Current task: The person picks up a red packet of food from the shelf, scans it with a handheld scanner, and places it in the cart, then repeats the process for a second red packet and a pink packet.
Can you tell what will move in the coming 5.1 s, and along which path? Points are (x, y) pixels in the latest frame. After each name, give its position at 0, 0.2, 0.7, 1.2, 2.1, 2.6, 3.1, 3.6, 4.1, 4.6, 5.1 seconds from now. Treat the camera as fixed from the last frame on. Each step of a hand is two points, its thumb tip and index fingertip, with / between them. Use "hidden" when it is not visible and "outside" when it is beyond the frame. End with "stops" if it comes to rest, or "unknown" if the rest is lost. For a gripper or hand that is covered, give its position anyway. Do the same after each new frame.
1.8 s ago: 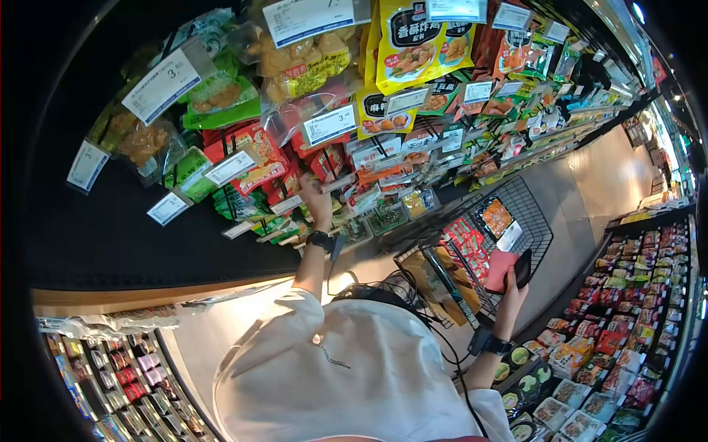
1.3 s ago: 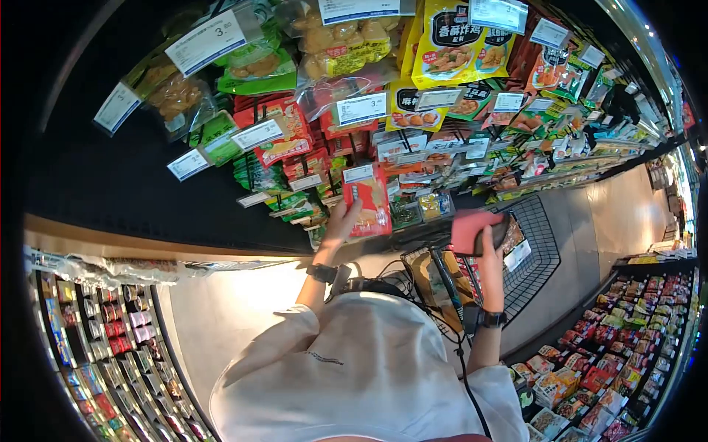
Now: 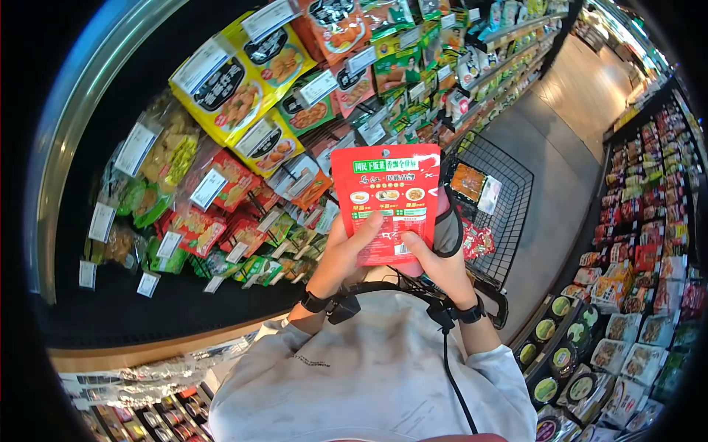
pink and gray cloth: (446, 224) (460, 228) (416, 204) (394, 188) (436, 200) (379, 203) (383, 202) (406, 218) (457, 219) (511, 206) (452, 223)
red food packet: (387, 203) (401, 202) (404, 168) (423, 179) (380, 179) (360, 186) (343, 202) (357, 178) (407, 208) (490, 181) (427, 216)
left hand: (374, 215)/(376, 195) (388, 215)/(391, 194) (397, 193)/(404, 174) (367, 185)/(392, 173) (362, 180)/(326, 149) (340, 190)/(376, 166) (307, 185)/(330, 173) (381, 181)/(372, 159) (388, 169)/(411, 170) (296, 200)/(307, 188) (273, 243)/(274, 238)
right hand: (404, 236)/(415, 197) (422, 236)/(435, 202) (401, 245)/(415, 207) (390, 219)/(393, 177) (415, 219)/(413, 212) (377, 254)/(378, 201) (370, 228)/(377, 195) (408, 239)/(411, 211) (436, 232)/(433, 216) (501, 198)/(499, 200) (443, 220)/(448, 218)

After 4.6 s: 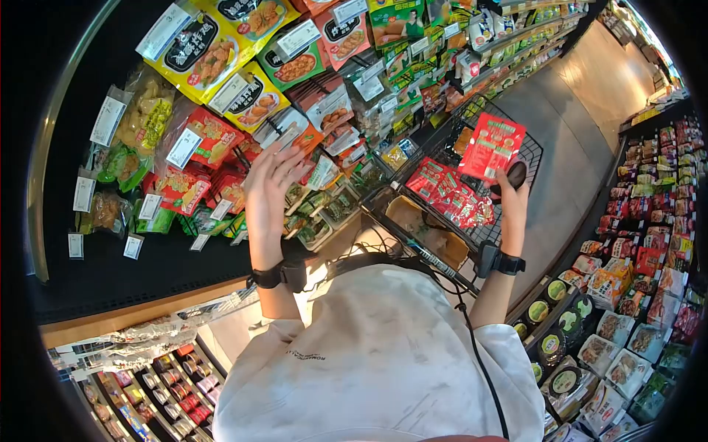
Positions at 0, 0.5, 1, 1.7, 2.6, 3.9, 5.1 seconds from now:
pink and gray cloth: (512, 178) (449, 188) (456, 193) (444, 175) (442, 158) (406, 132) (312, 144)
red food packet: (491, 148) (423, 178) hidden hidden hidden hidden hidden
red food packet: hidden hidden (252, 165) (249, 162) (278, 192) (378, 160) (337, 109)
left hand: (266, 157)/(281, 143) (258, 200)/(260, 195) (250, 171)/(239, 172) (247, 164)/(231, 169) (259, 191)/(256, 192) (354, 147)/(393, 132) (285, 146)/(314, 117)
right hand: (501, 167)/(500, 170) (439, 184)/(445, 183) (454, 188)/(459, 180) (439, 170)/(452, 163) (441, 160)/(451, 149) (387, 170)/(410, 122) (310, 175)/(302, 126)

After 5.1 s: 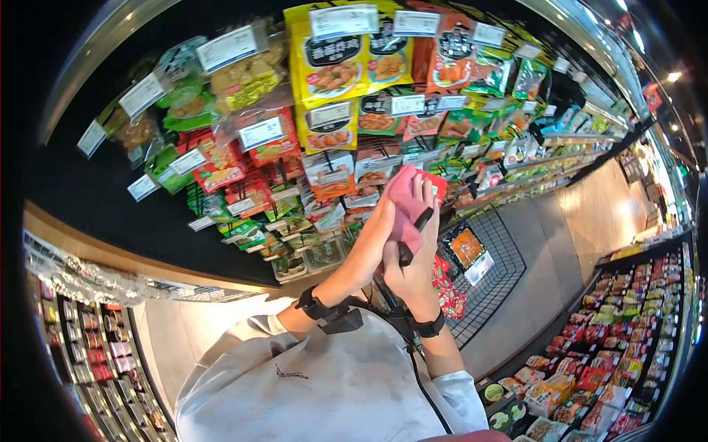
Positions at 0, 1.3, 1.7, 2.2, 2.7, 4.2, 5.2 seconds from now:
pink and gray cloth: (407, 210) (541, 262) (494, 284) (454, 268) (479, 285) (440, 242) (392, 227)
red food packet: (429, 190) (518, 226) (478, 275) (425, 262) hidden hidden hidden
red food packet: hidden hidden hidden hidden (286, 176) (310, 232) (401, 190)
left hand: (387, 199)/(406, 185) (439, 220)/(441, 191) (344, 208)/(353, 206) (284, 220)/(290, 217) (284, 191)/(267, 177) (310, 226)/(311, 225) (379, 182)/(409, 192)
right hand: (390, 232)/(408, 191) (517, 253)/(523, 249) (485, 280)/(486, 279) (452, 262)/(456, 260) (483, 283)/(489, 279) (441, 240)/(446, 233) (380, 255)/(393, 231)

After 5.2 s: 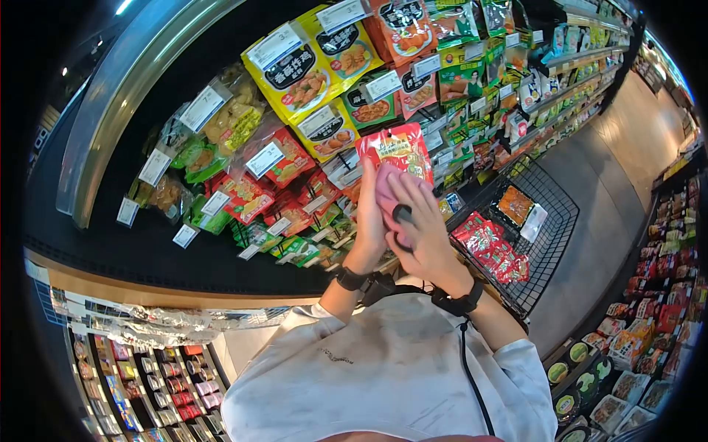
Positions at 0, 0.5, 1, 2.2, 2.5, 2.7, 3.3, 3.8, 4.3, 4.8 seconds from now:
pink and gray cloth: (395, 202) (478, 200) (439, 200) (493, 219) (533, 210) (545, 231) (496, 239) (508, 255) (510, 248) (459, 213)
red food packet: (398, 166) (446, 169) (459, 184) (438, 191) (505, 176) (530, 208) (466, 234) hidden hidden hidden
red food packet: hidden hidden hidden hidden hidden hidden (313, 191) (313, 191) (312, 195) (341, 229)
left hand: (367, 165)/(402, 164) (431, 174)/(411, 141) (419, 178)/(448, 167) (419, 163)/(429, 145) (366, 175)/(376, 162) (306, 200)/(319, 191) (307, 215)/(312, 213) (316, 205)/(300, 202) (313, 212)/(308, 217) (329, 219)/(332, 219)
right hand: (392, 232)/(396, 206) (452, 215)/(457, 201) (434, 226)/(438, 201) (458, 228)/(466, 209) (517, 200)/(524, 188) (536, 217)/(540, 213) (495, 239)/(498, 234) (509, 252)/(512, 244) (508, 243)/(514, 237) (455, 207)/(465, 200)

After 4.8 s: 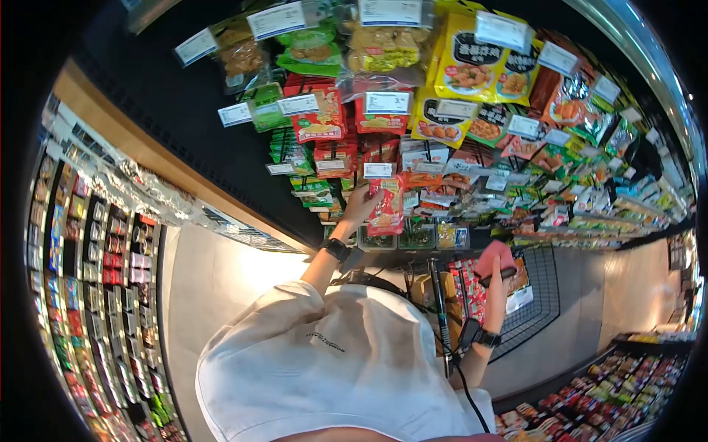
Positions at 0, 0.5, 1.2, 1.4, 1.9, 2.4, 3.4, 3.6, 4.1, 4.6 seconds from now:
pink and gray cloth: (494, 263) (456, 230) (509, 244) (502, 244) (490, 249) (526, 237) (521, 283) (552, 304) (490, 298) (491, 302)
red food packet: (385, 206) (458, 205) (495, 216) (486, 204) (504, 212) (478, 253) (493, 234) (538, 265) (479, 274) (475, 267)
left hand: (382, 191)/(382, 191) (451, 195)/(456, 193) (500, 202)/(509, 210) (479, 184)/(487, 193) (502, 209)/(511, 203) (505, 229)/(506, 221) (491, 208)/(500, 207) (445, 174)/(461, 182) (365, 182)/(366, 181) (374, 172)/(372, 168)
right hand: (499, 257)/(503, 255) (442, 247)/(460, 218) (491, 257)/(504, 247) (488, 260)/(501, 251) (472, 269)/(488, 248) (510, 249)/(523, 240) (502, 274)/(516, 262) (546, 293)/(542, 294) (485, 297)/(494, 295) (492, 299)/(497, 296)

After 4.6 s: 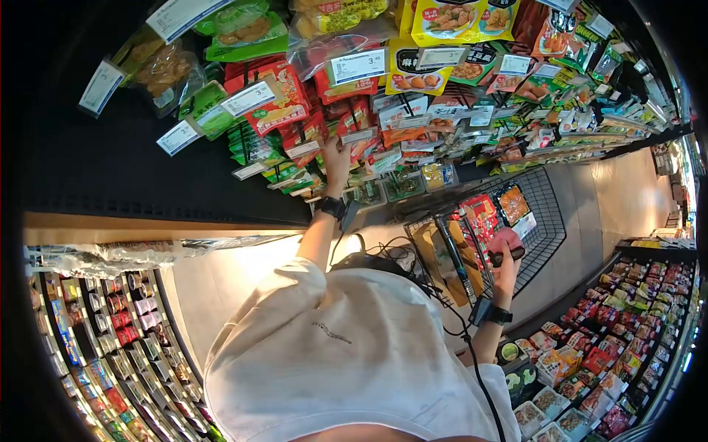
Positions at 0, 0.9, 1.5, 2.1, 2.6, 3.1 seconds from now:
pink and gray cloth: (506, 245) (467, 171) (534, 201) (530, 187) (545, 212) (547, 218)
red food packet: (357, 127) (439, 165) (495, 167) (529, 171) (506, 180) (508, 188)
left hand: (351, 140)/(347, 136) (442, 158)/(437, 142) (503, 157)/(497, 137) (522, 176)/(527, 165) (520, 166)/(513, 155) (520, 175)/(515, 165)
right hand: (506, 243)/(510, 238) (452, 194)/(451, 161) (514, 198)/(517, 176) (520, 210)/(531, 182) (534, 205)/(535, 186) (532, 212)/(532, 194)

